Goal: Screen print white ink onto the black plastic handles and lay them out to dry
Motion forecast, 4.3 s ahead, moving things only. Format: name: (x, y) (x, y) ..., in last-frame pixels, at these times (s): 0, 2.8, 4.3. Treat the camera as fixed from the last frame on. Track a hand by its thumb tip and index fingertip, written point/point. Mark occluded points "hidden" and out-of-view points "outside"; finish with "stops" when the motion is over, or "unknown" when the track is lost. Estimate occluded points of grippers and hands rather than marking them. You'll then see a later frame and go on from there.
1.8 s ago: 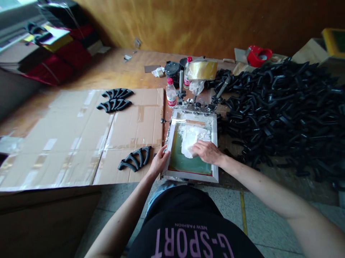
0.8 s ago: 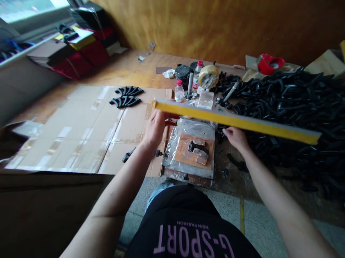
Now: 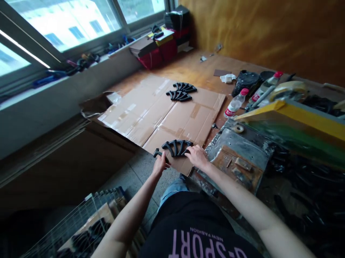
hinged screen printing frame: (296, 133) (296, 133) (259, 167)
bunch of black plastic handles: (177, 148) (173, 107) (173, 107)
left hand: (166, 152)/(170, 159) (183, 150)/(178, 143) (224, 133)/(227, 139)
right hand: (185, 154)/(187, 152) (291, 199)/(305, 202) (308, 177)/(295, 174)

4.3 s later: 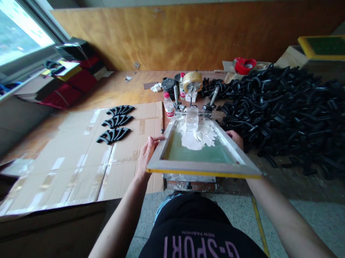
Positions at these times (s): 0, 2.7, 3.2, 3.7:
hinged screen printing frame: (195, 145) (204, 111) (197, 143) (194, 153)
small ink squeegee: (192, 118) (192, 118) (192, 118) (192, 139)
right hand: (224, 133)/(221, 134) (210, 150)/(208, 147) (204, 154)/(200, 152) (191, 143)/(189, 142)

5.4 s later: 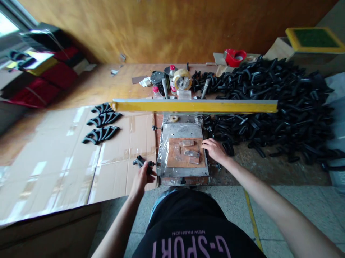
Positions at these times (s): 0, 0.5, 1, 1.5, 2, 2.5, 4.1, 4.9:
hinged screen printing frame: (193, 109) (193, 109) (188, 147) (186, 148) (187, 147) (197, 118) (188, 146) (186, 147)
small ink squeegee: (184, 95) (184, 95) (184, 95) (182, 148) (183, 152) (180, 103) (180, 103) (180, 151)
black plastic handle: (142, 163) (124, 173) stops
black plastic handle: hidden (194, 148) hidden hidden hidden (121, 176) stops
left hand: (148, 163)/(153, 170) (142, 152)/(141, 160) (148, 148)/(156, 146) (162, 158)/(160, 152) (162, 158)/(160, 153) (129, 114)/(146, 112) (148, 144)/(158, 144) (163, 158)/(161, 152)
right hand: (204, 151)/(199, 153) (201, 148)/(194, 144) unknown

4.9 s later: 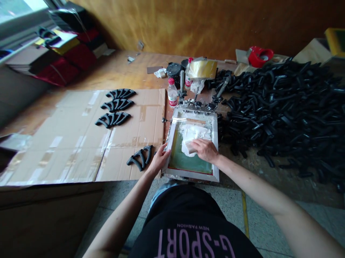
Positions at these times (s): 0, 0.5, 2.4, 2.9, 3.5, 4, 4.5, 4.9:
hinged screen printing frame: (193, 143) (200, 140) (197, 145) (193, 143) (193, 145) (216, 99) (204, 106) (204, 106)
small ink squeegee: (191, 146) (199, 114) (199, 114) (192, 145) (193, 133) hidden hidden hidden
black plastic handle: hidden hidden hidden hidden hidden (196, 145) (154, 158) (125, 175)
left hand: (171, 150)/(169, 145) (156, 129)/(166, 128) (162, 142)/(167, 139) (170, 152)/(168, 146) (169, 151)/(166, 145) (150, 97)/(166, 97) (156, 157)/(165, 160) (128, 170)/(138, 178)
right hand: (198, 149)/(193, 149) (217, 110)/(218, 103) (223, 132)/(221, 130) (196, 144)/(194, 145) (191, 139)/(190, 133) (205, 138)/(208, 139) (162, 159)/(164, 160) (147, 157)/(150, 154)

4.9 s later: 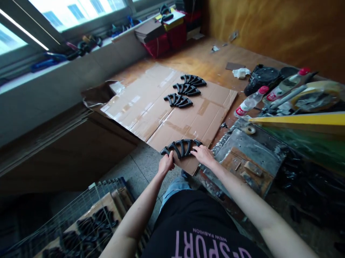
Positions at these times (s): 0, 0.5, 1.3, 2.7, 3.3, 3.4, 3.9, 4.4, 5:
hinged screen printing frame: (305, 133) (305, 133) (305, 133) (305, 133) (305, 133) (305, 133) (305, 133) (305, 133) (238, 166)
black plastic handle: (190, 146) (193, 144) (180, 117) stops
black plastic handle: (183, 147) (187, 143) (176, 115) stops
black plastic handle: (176, 148) (182, 141) (172, 111) (173, 114) stops
black plastic handle: (170, 150) (176, 140) (167, 109) (168, 112) stops
black plastic handle: (165, 153) (169, 139) (161, 108) (163, 111) stops
black plastic handle: hidden hidden hidden hidden outside outside (301, 207) (264, 182) hidden
left hand: (172, 151)/(174, 162) (175, 142)/(170, 145) (174, 122)/(173, 116) (185, 147)/(180, 141) (184, 147)/(180, 141) (184, 147)/(180, 141) (185, 148)/(183, 143) (223, 134)/(221, 128) (229, 161)/(224, 150)
right hand: (192, 151)/(194, 149) (189, 150)/(190, 147) (188, 154)/(188, 152) (301, 184)/(297, 178) (325, 211)/(329, 205) (319, 211)/(321, 204) (265, 185)/(264, 181) (247, 170)/(248, 164) (300, 175)/(310, 168)

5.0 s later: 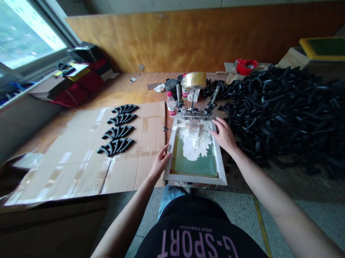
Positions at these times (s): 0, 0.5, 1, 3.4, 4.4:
small ink squeegee: (194, 128) (198, 155) (192, 127) (193, 120) (194, 144)
left hand: (171, 152)/(169, 146) (172, 155)/(170, 150) (170, 151)/(169, 146) (162, 142)/(169, 143) (172, 156)/(170, 151)
right hand: (210, 131)/(211, 124) (198, 153)/(195, 156) (193, 134)/(190, 124) (218, 133)/(215, 133) (193, 149)/(189, 146)

